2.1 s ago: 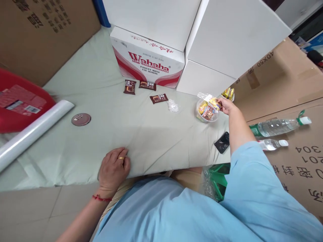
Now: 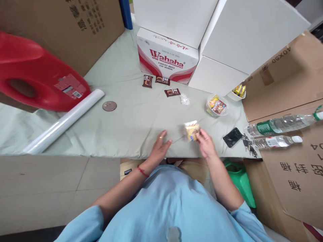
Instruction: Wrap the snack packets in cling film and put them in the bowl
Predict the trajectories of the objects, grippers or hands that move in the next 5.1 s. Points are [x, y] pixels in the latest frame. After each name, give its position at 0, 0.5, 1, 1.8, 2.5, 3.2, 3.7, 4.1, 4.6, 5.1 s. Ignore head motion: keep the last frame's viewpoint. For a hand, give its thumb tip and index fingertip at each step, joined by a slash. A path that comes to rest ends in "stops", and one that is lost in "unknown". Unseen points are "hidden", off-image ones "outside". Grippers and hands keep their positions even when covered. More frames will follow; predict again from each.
yellow snack packet wrapped in cling film: [192, 131] [228, 99] [224, 100] [217, 102] [244, 90] stops
clear plastic bowl of snacks: [217, 106] [217, 106] [217, 106] [217, 106] [216, 106] [239, 99] [239, 92] [239, 94] stops
sheet of cling film: [185, 99] [185, 99] [185, 99] [185, 99] [185, 99] [185, 99] [185, 99] [185, 99] [185, 100] [173, 136]
left hand: [170, 139]/[168, 132] [147, 146]/[149, 141] [146, 146]/[151, 140] [146, 147]/[151, 140] [146, 147]/[151, 140] [145, 147]/[152, 138] [145, 146]/[150, 137] [147, 146]/[151, 140] [147, 147]/[151, 141] [161, 146]/[160, 140]
right hand: [197, 133]/[197, 127] [230, 96]/[230, 96] unknown

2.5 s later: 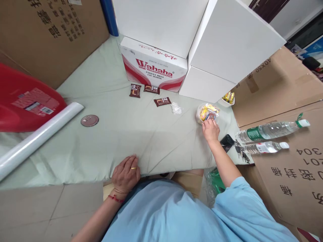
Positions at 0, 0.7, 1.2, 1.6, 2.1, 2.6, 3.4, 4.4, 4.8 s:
clear plastic bowl of snacks: [207, 114] [229, 106] [228, 100] [229, 101] stops
sheet of cling film: [176, 108] [176, 108] [176, 108] [176, 108] [176, 109] [164, 151] [165, 155] [167, 159] [171, 158]
left hand: [134, 165]/[140, 157] [133, 164]/[140, 155] [133, 163]/[139, 153] [135, 164]/[139, 157] [136, 164]/[139, 158] [150, 165]/[149, 158] [166, 160]/[163, 159] [149, 158]/[147, 158] [163, 159]/[158, 157]
right hand: [202, 124]/[201, 123] [226, 115]/[226, 115] [225, 106]/[225, 104] unknown

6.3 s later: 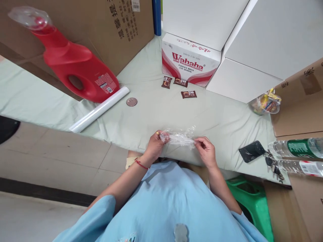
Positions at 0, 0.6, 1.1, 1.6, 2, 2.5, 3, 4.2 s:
sheet of cling film: [180, 138] [180, 143] [189, 139] [190, 138] [194, 143] [197, 149] [194, 144] [192, 143]
left hand: [171, 138]/[165, 136] [167, 132]/[165, 132] [173, 135]/[174, 137] [181, 142]/[176, 140] [190, 140]/[187, 145] [188, 137]/[187, 143] [179, 133]/[175, 135] [178, 126]/[176, 132]
right hand: [194, 142]/[193, 142] [202, 151]/[199, 147] [198, 136]/[196, 139] [206, 137]/[203, 141] [199, 141]/[195, 144] [206, 140]/[201, 142] [212, 138]/[209, 141] [209, 138]/[207, 141]

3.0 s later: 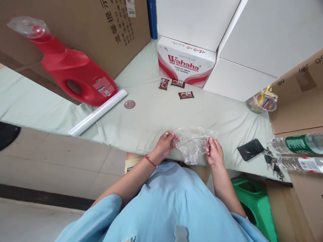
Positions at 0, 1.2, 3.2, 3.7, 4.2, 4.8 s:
sheet of cling film: [193, 143] [191, 142] [182, 132] [182, 131] [184, 134] [184, 133]
left hand: [178, 133]/[174, 136] [176, 126]/[174, 132] [162, 124]/[159, 117] [162, 124]/[159, 118] [163, 121]/[159, 116] [163, 132]/[161, 120]
right hand: [210, 137]/[207, 140] [208, 137]/[206, 140] [200, 134]/[201, 138] [199, 135]/[200, 136] [206, 142]/[209, 141] [206, 141]/[208, 141]

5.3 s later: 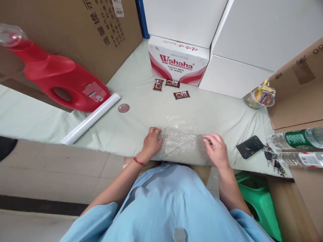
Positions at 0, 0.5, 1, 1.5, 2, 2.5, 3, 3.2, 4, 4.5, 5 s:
sheet of cling film: [182, 138] [191, 138] [189, 136] [187, 134] [186, 135] [187, 135] [185, 134] [185, 134] [185, 133] [181, 135] [181, 135]
brown snack packet: [182, 95] [182, 95] [182, 95] [182, 95] [182, 95] [182, 95] [182, 95] [182, 95] [182, 95] [180, 95] [172, 82]
left hand: [161, 138]/[161, 131] [175, 132]/[172, 131] [175, 120]/[171, 119] [167, 114]/[165, 113] [162, 112]/[161, 109] [171, 131]/[173, 121] [169, 132]/[168, 121] stops
right hand: [203, 141]/[200, 138] [172, 154]/[165, 149] [172, 154]/[166, 148] [172, 154]/[165, 147] [169, 154]/[165, 145] [171, 149]/[166, 144] [205, 129]/[205, 122] [206, 128]/[207, 121] [197, 113]/[198, 114] [190, 101]/[187, 94] [175, 87]/[176, 82]

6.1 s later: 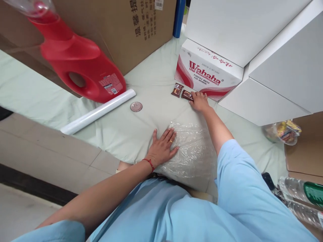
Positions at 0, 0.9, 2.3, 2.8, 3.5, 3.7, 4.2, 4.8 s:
brown snack packet: [188, 95] [232, 155] [187, 141] [190, 141] [189, 145] [190, 147] [192, 150] [192, 150]
brown snack packet: [187, 97] [228, 155] [187, 142] [189, 142] [188, 146] [189, 147] hidden hidden
left hand: [178, 147]/[178, 133] [177, 146]/[178, 133] [179, 147]/[178, 132] [178, 146]/[178, 132] [178, 146]/[178, 131] [178, 146]/[178, 132] [176, 145]/[179, 134] [164, 158]/[174, 148]
right hand: [189, 101]/[191, 93] [229, 159]/[231, 153] [189, 142]/[187, 134] [192, 147]/[191, 136] [191, 151]/[187, 139] [191, 151]/[190, 139] [203, 178]/[199, 174] [209, 151]/[207, 150]

